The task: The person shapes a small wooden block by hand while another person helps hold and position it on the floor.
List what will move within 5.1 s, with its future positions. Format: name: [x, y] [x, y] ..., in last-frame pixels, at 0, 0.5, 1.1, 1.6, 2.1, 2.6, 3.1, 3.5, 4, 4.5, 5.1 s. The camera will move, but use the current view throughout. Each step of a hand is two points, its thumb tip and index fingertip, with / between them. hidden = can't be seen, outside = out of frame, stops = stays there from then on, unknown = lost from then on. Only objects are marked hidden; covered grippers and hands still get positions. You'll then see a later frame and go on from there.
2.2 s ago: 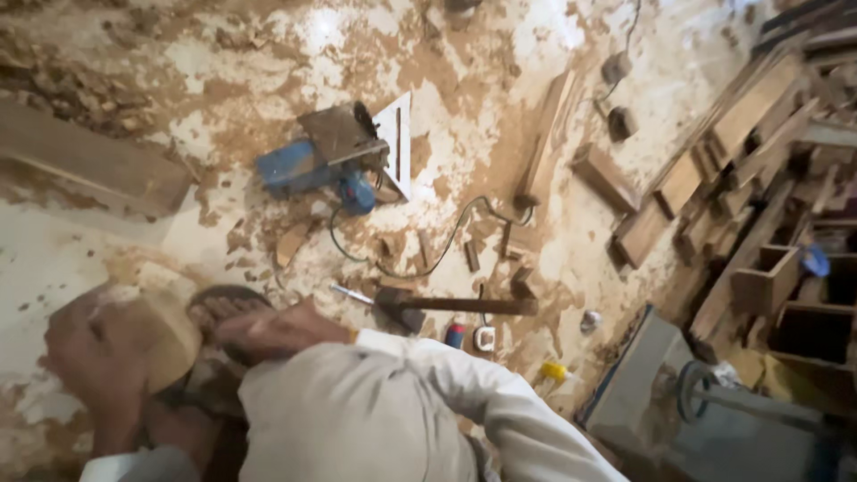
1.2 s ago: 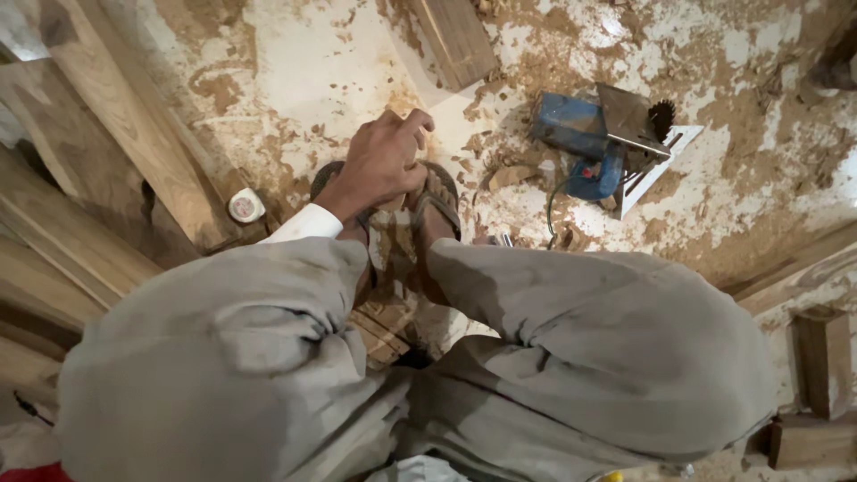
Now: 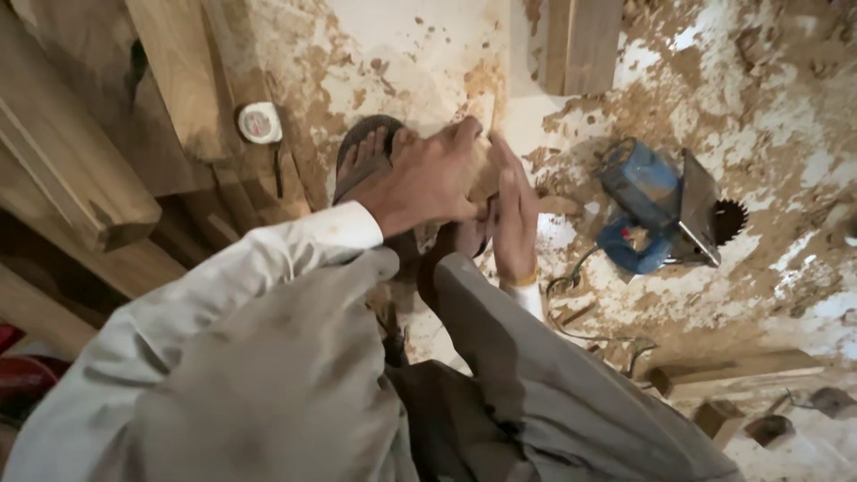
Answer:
small brown sandpaper piece: hidden hidden hidden hidden hidden hidden hidden hidden [527, 239] [522, 204] [510, 195]
left hand: [477, 202]/[469, 127] [476, 201]/[468, 115] [473, 202]/[468, 113] [479, 202]/[470, 107] [485, 203]/[472, 103] [479, 198]/[467, 101] [473, 202]/[471, 98] [472, 208]/[468, 104] [464, 212]/[485, 152] [468, 226]/[461, 126] [456, 194]/[467, 139]
right hand: [511, 181]/[502, 149] [505, 188]/[498, 158] [505, 189]/[503, 157] [509, 178]/[501, 148] [507, 175]/[498, 148] [507, 179]/[497, 153] [501, 172]/[495, 146] [505, 180]/[496, 153] [535, 250]/[523, 223] [527, 221]/[527, 192] [486, 213]/[495, 149]

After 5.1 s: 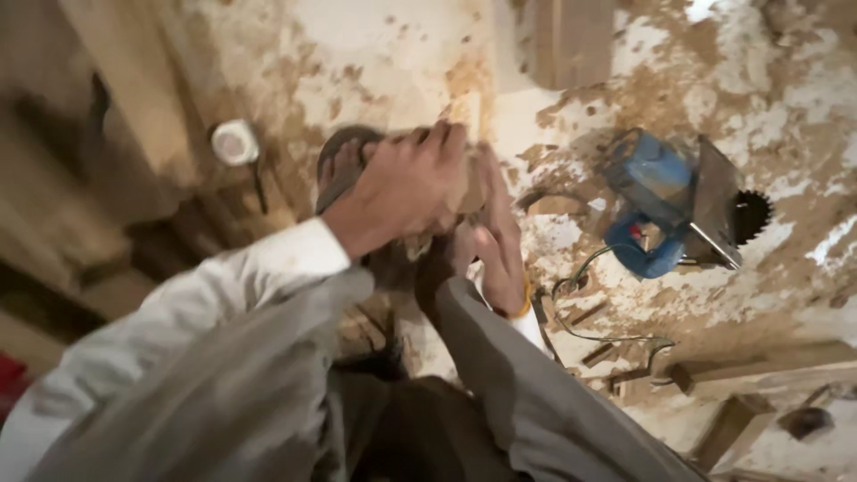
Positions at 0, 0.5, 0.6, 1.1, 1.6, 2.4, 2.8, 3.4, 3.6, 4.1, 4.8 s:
rounded wooden block: [465, 181] [487, 147] [490, 138] [478, 170] [461, 175] [470, 159] [472, 157] [476, 154] [477, 163] [482, 166] [476, 172]
left hand: [447, 199]/[455, 141] [461, 178]/[463, 97] [466, 171]/[460, 95] [454, 194]/[469, 117] [457, 133]/[441, 148] [457, 123]/[442, 134] [462, 119]/[442, 145] [472, 126]/[443, 142] [475, 136]/[452, 139] [478, 139]/[458, 146] [472, 149]/[445, 160]
right hand: [475, 225]/[484, 152] [550, 204]/[514, 133] [562, 209]/[513, 128] [517, 162]/[495, 123] [500, 185]/[486, 125] [523, 114]/[461, 112] [516, 132]/[465, 116] [552, 129]/[506, 85] [558, 125]/[523, 87] [560, 118]/[532, 88] [552, 114]/[508, 84]

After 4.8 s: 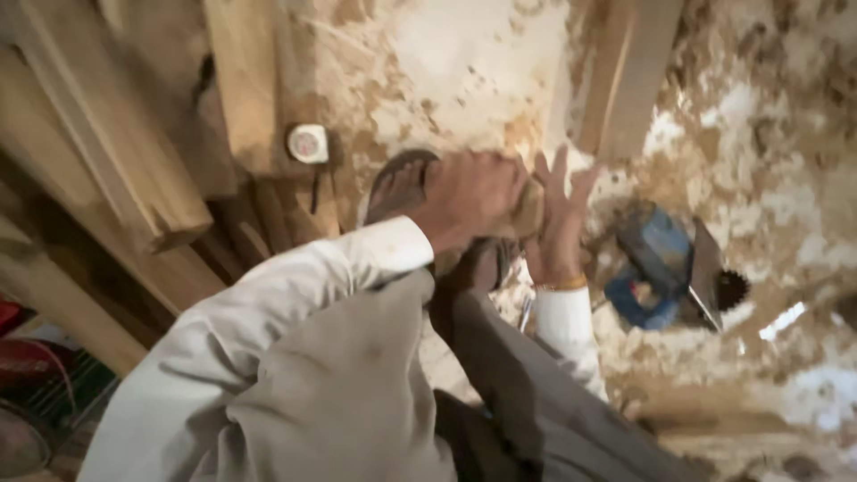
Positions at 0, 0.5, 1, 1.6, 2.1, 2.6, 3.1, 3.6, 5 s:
rounded wooden block: [525, 205] [525, 202] [519, 209] [523, 201] [518, 199] [514, 186] [509, 200] [505, 229] [506, 224]
small brown sandpaper piece: hidden hidden hidden hidden hidden hidden [544, 226] [530, 297] [559, 208]
left hand: [527, 184]/[499, 190] [525, 186]/[502, 188] [531, 183]/[507, 181] [532, 184]/[500, 180] [518, 174]/[501, 172] [510, 165]/[496, 162] [519, 155]/[502, 159] [484, 261]/[524, 224] [510, 180]/[518, 164]
right hand: [598, 169]/[556, 139] [596, 159]/[557, 129] [574, 141]/[543, 123] [600, 173]/[557, 131] [587, 186]/[566, 144] [591, 190]/[566, 140] [494, 251]/[573, 194] [527, 323]/[535, 261] [568, 216]/[574, 157]

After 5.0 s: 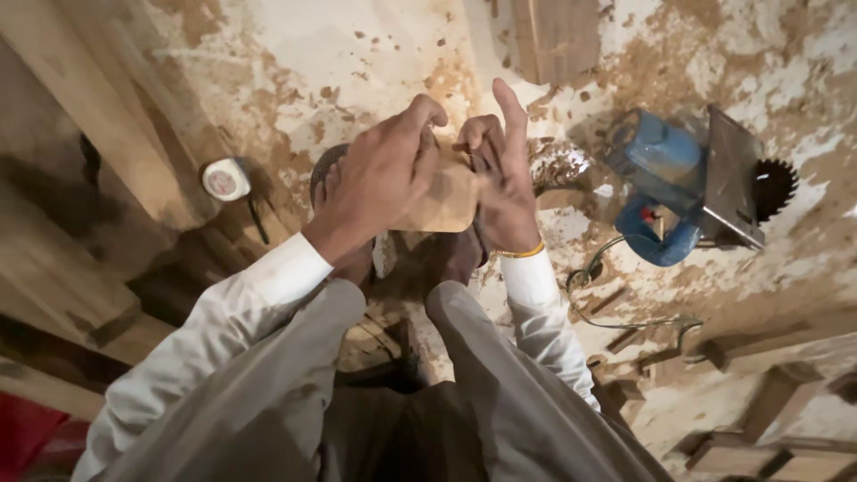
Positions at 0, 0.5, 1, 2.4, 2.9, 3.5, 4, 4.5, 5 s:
rounded wooden block: [442, 191] [447, 187] [459, 178] [456, 174] [452, 159] [435, 172] [422, 196] [418, 205] [428, 198]
small brown sandpaper piece: [482, 163] [490, 165] [497, 167] [484, 128] [493, 144] [500, 215] [489, 201] [459, 178] [443, 159]
left hand: [431, 140]/[433, 119] [433, 139]/[438, 115] [439, 146]/[441, 87] [455, 144]/[435, 77] [429, 130]/[414, 45] [468, 204]/[441, 143] [411, 149]/[410, 129] [402, 139]/[395, 110] [406, 138]/[396, 98]
right hand: [486, 175]/[491, 90] [556, 141]/[463, 91] [533, 129]/[505, 95] [489, 44]/outside [545, 95]/[550, 40] [557, 186]/[531, 160] [514, 155]/[482, 138] [482, 122]/[459, 84] [461, 114]/[444, 71]

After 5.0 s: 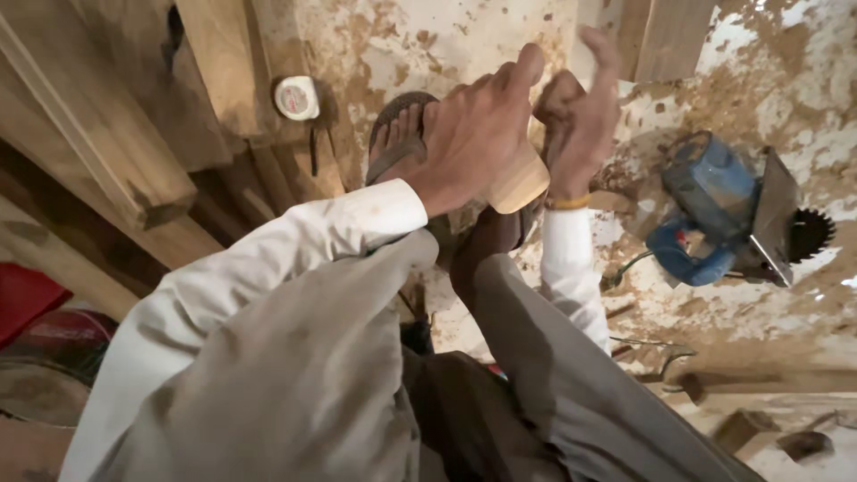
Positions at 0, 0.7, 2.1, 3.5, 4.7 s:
small brown sandpaper piece: [556, 134] [555, 126] [563, 152] [554, 128] [560, 122]
left hand: [513, 107]/[521, 63] [524, 118]/[531, 53] [521, 108]/[534, 45] [524, 105]/[536, 59] [544, 110]/[547, 40]
right hand: [593, 92]/[586, 46] [603, 86]/[584, 46] [500, 208]/[478, 197] [587, 85]/[598, 55] [607, 76]/[598, 49]

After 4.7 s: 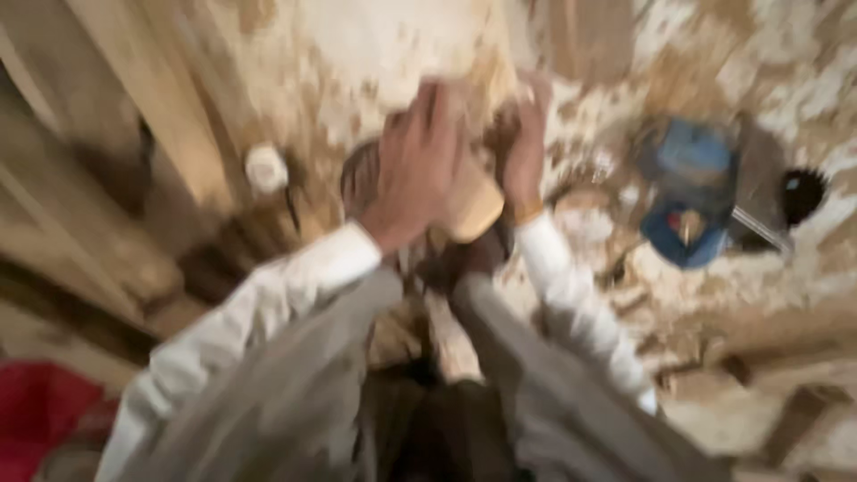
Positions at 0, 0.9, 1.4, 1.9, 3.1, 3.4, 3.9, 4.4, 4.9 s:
rounded wooden block: [470, 194] [446, 179] [459, 191] [457, 192] [453, 189] [483, 137] [470, 110] [457, 98] [468, 130]
small brown sandpaper piece: [502, 141] [521, 242] [509, 205] [499, 162] [504, 254] [499, 235] stops
left hand: [472, 140]/[455, 79] [463, 255]/[477, 208] [457, 124]/[468, 103] [436, 118]/[444, 65] [439, 214]/[475, 162] [457, 196]/[492, 114] [505, 135]/[488, 64] [432, 104]/[476, 18] [450, 171]/[484, 71]
right hand: [532, 91]/[520, 67] [526, 250]/[532, 209] [519, 186]/[502, 170] [517, 139]/[489, 144] [537, 205]/[530, 213] [504, 201]/[509, 194] [501, 198]/[502, 196] [493, 200]/[501, 192] [490, 205]/[509, 191]

